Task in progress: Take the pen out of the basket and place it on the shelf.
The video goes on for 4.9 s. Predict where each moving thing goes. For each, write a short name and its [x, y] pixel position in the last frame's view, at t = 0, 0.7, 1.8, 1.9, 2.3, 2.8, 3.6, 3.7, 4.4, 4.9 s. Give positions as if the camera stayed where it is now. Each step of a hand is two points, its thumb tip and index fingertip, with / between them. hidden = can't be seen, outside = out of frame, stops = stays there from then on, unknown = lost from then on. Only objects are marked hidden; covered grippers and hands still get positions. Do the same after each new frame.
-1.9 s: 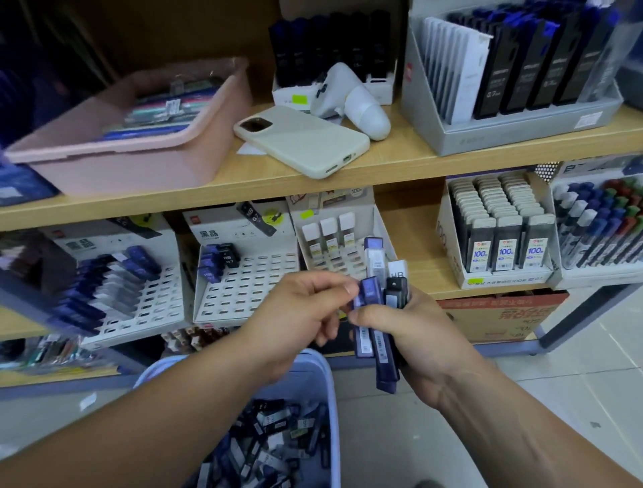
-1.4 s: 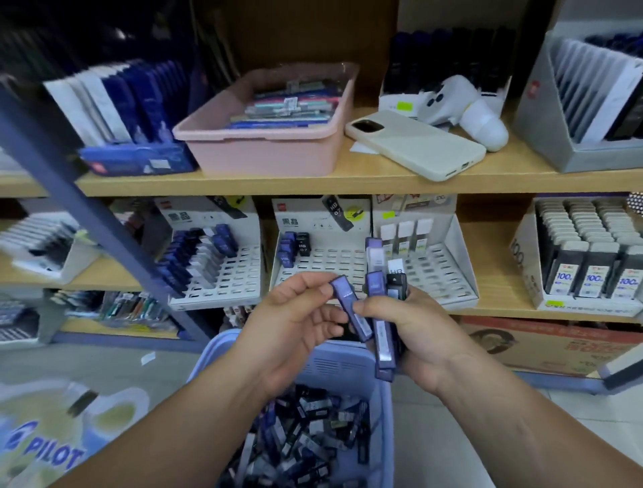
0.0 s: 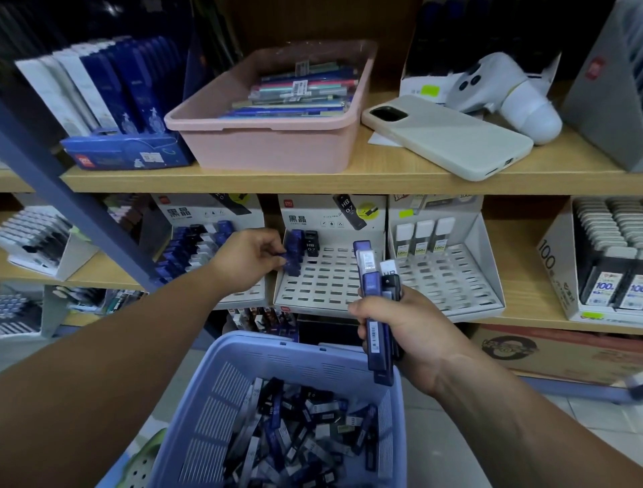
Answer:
bunch of pencil lead cases: [379, 314] [376, 323] [379, 339] [373, 340] [367, 335] [377, 327] [388, 318] stops
blue lead case: [364, 260] [353, 272] [328, 306] [325, 308] [324, 309] [322, 305] [297, 297] [289, 286] [288, 271] [289, 273]
translucent grey lead case: hidden hidden [338, 298] [329, 302] [323, 292] [334, 285] [345, 293] stops
blue lead case: [374, 322] [375, 335] [373, 341] [367, 344] [360, 333] [371, 319] [379, 314] stops
blue HB 0.7 lead case: hidden hidden hidden hidden hidden [382, 377] [386, 363] stops
white HB 0.7 lead case: [388, 268] [379, 277] [380, 282] [369, 285] [367, 278] [388, 269] [408, 268] stops
left hand: [280, 261]/[280, 259] [314, 250]/[323, 254] [309, 293]/[313, 284] [305, 293]/[312, 284] [302, 284]/[323, 277] [310, 276]/[322, 283] [283, 296]/[285, 282] [278, 286]/[277, 278] [289, 263]/[274, 263] [278, 269]/[281, 270]
right hand: [345, 308]/[359, 303] [341, 329]/[356, 321] [342, 331]/[345, 315] [333, 339]/[340, 326] [329, 324]/[335, 320] [341, 293]/[345, 299] [354, 293]/[359, 290] stops

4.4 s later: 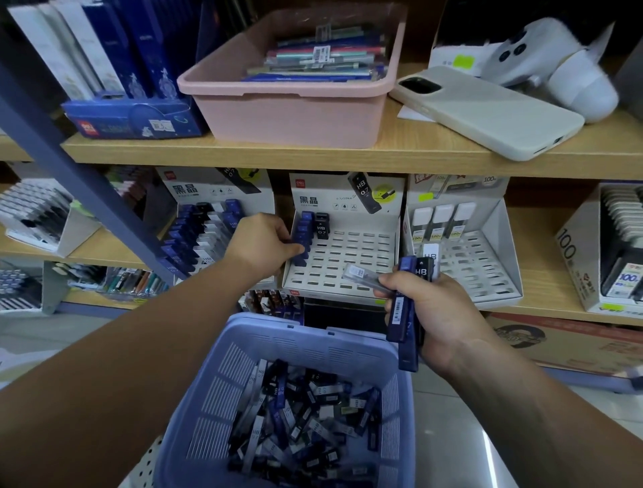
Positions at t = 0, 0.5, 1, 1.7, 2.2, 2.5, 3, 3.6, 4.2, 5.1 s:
bunch of pencil lead cases: [410, 306] [409, 307] [415, 307] [435, 308] [439, 309] [438, 307] [438, 310] [426, 317] [357, 367] [314, 308]
translucent grey lead case: [366, 278] [364, 279] [372, 271] [347, 234] [337, 218] stops
blue lead case: [401, 300] [400, 301] [411, 297] [429, 297] [434, 297] [433, 297] [432, 300] [421, 313] [316, 278] [197, 239]
blue HB 0.7 lead case: [408, 349] [408, 351] [413, 349] [434, 348] [440, 350] [440, 349] [439, 354] [438, 369] [364, 407] [312, 343]
black HB lead case: [424, 271] [423, 271] [431, 265] [451, 271] [453, 268] [450, 268] [450, 271] [431, 280] [345, 320] [315, 272]
white HB 0.7 lead case: [431, 254] [430, 254] [436, 253] [458, 260] [460, 256] [457, 255] [456, 256] [435, 259] [344, 295] [319, 255]
left hand: [300, 246]/[285, 246] [289, 252]/[292, 252] [353, 276]/[364, 249] [337, 229]/[333, 221] [331, 214]/[334, 211] [331, 215]/[333, 211] [334, 213]/[338, 210] [377, 234]/[382, 252] [325, 313]/[331, 325] [191, 225]/[195, 215]
right hand: [378, 278]/[383, 278] [375, 278]/[383, 277] [379, 275]/[384, 276] [400, 274]/[403, 275] [405, 275]/[402, 274] [404, 277]/[402, 279] [401, 280]/[404, 281] [377, 288]/[396, 290] [285, 333]/[310, 341] [271, 277]/[288, 286]

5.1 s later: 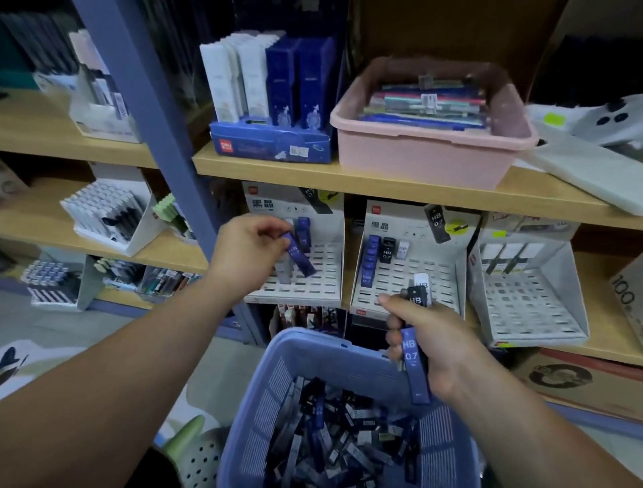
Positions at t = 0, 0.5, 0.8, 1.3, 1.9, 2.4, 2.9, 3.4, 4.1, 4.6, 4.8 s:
bunch of pencil lead cases: [416, 332] [397, 301] [390, 306] [395, 307] [413, 289] [415, 310] [412, 318] [431, 307] [452, 299] [465, 307] [476, 312]
blue lead case: [297, 255] [292, 233] [296, 239] [302, 242] stops
blue HB 0.7 lead case: [415, 365] [398, 329] [390, 332] [397, 335] [371, 321] hidden hidden hidden hidden hidden hidden
black lead case: hidden hidden hidden hidden [405, 304] [406, 323] [398, 326] [390, 299] [402, 273] [386, 258] [386, 258]
black HB lead case: [417, 298] [396, 271] [389, 275] [394, 275] [421, 266] [424, 286] [418, 297] [435, 287] [460, 283] [472, 290] [484, 294]
white HB 0.7 lead case: [422, 282] [400, 256] [392, 259] [397, 260] [430, 257] [433, 278] [430, 289] [445, 272] [468, 269] [481, 276] [492, 280]
left hand: [284, 240]/[289, 231] [291, 232]/[299, 223] [292, 233]/[300, 227] [287, 229]/[302, 223] [345, 248]/[342, 261] [364, 295]/[361, 302] [400, 343]/[391, 321] [392, 289]/[403, 284] [393, 256]/[393, 250] [381, 252]/[382, 249] [382, 251]/[382, 248]
right hand: [373, 298]/[385, 308] [359, 272]/[379, 292] [354, 277]/[371, 290] [357, 279]/[373, 289] [392, 247]/[390, 265] [394, 266]/[394, 281] [387, 273]/[388, 297] [399, 276]/[396, 284] [420, 274]/[423, 278] [432, 282]/[436, 285] [441, 284]/[444, 289]

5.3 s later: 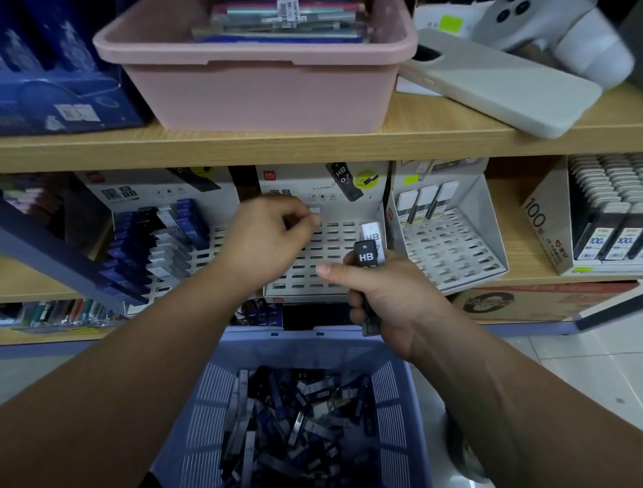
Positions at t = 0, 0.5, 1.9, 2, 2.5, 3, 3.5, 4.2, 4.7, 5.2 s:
bunch of pencil lead cases: [370, 277] [354, 278] [375, 283] [375, 283] [374, 284] [368, 283] [368, 291] [390, 297] [395, 300] [379, 278]
black HB lead case: [367, 258] [338, 256] [295, 238] [295, 238] [297, 238] hidden hidden [297, 240] stops
white HB 0.7 lead case: [372, 234] [352, 243] [372, 249] [372, 249] [372, 250] [361, 254] [350, 243] [312, 221] stops
left hand: [316, 216]/[314, 225] [336, 246]/[327, 252] [291, 231]/[292, 224] [291, 230]/[291, 222] [293, 233]/[295, 224] [327, 207]/[329, 216] [342, 235]/[345, 236] [301, 212]/[303, 206] [304, 214]/[311, 204] [316, 206]/[327, 209]
right hand: [314, 268]/[343, 263] [291, 271]/[309, 264] [317, 270]/[355, 281] [315, 269]/[354, 281] [316, 271]/[355, 279] [309, 282]/[350, 277] [327, 237]/[339, 271] [384, 240]/[370, 277] [389, 241]/[372, 278] [376, 238]/[357, 251]

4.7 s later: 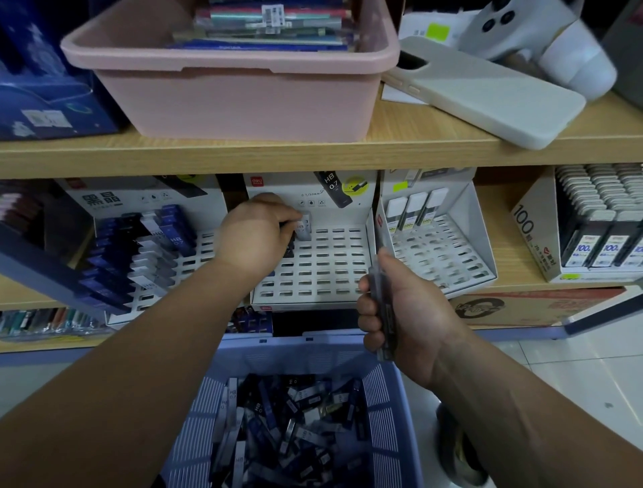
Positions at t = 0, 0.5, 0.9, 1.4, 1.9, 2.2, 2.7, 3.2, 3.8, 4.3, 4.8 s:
bunch of pencil lead cases: [383, 310] [367, 287] hidden hidden hidden hidden hidden hidden hidden hidden hidden
translucent grey lead case: hidden hidden [347, 273] [273, 307] [215, 371] [161, 358] [137, 316] [168, 282] [154, 284] [160, 284] hidden
translucent grey lead case: hidden hidden [325, 292] [238, 318] [168, 374] [108, 346] [74, 319] [1, 300] outside [2, 308] [81, 327]
left hand: [292, 220]/[299, 211] [304, 213]/[315, 216] [327, 284]/[334, 291] [255, 322]/[273, 323] [168, 394]/[189, 385] [107, 381]/[121, 372] [79, 350]/[95, 337] outside/[35, 317] outside/[10, 314] outside/[27, 315] [85, 323]/[90, 302]
right hand: [377, 250]/[360, 287] [364, 246]/[345, 259] [345, 234]/[333, 238] [243, 269]/[246, 268] [200, 332]/[201, 322] [141, 326]/[151, 321] [106, 305]/[114, 300] [165, 274]/[155, 257] [141, 279]/[124, 270] [152, 291]/[130, 275] [103, 337]/[99, 309]

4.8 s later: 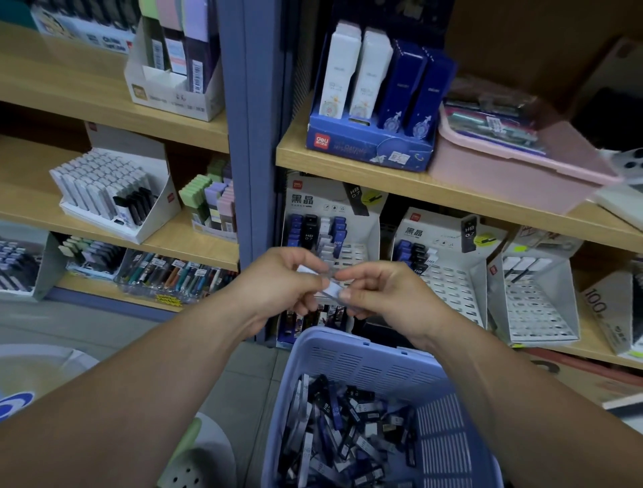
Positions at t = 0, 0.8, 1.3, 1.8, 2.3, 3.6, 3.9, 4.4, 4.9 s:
translucent grey lead case: [323, 285] [376, 253] [362, 228] [356, 231] [352, 228] [348, 235] [348, 235] [348, 235] hidden
left hand: [328, 283]/[330, 269] [340, 280]/[323, 242] [340, 275]/[328, 224] [330, 257]/[324, 226] [333, 254]/[323, 224] [301, 328]/[289, 302] [288, 412]/[290, 378] [275, 393]/[285, 384] [275, 395]/[287, 390]
right hand: [339, 295]/[334, 276] [383, 239]/[390, 228] [370, 220]/[367, 214] [362, 220]/[357, 214] [357, 218]/[351, 213] [392, 371]/[392, 367] [363, 407]/[373, 406] [320, 401]/[335, 395] [301, 417]/[320, 416]

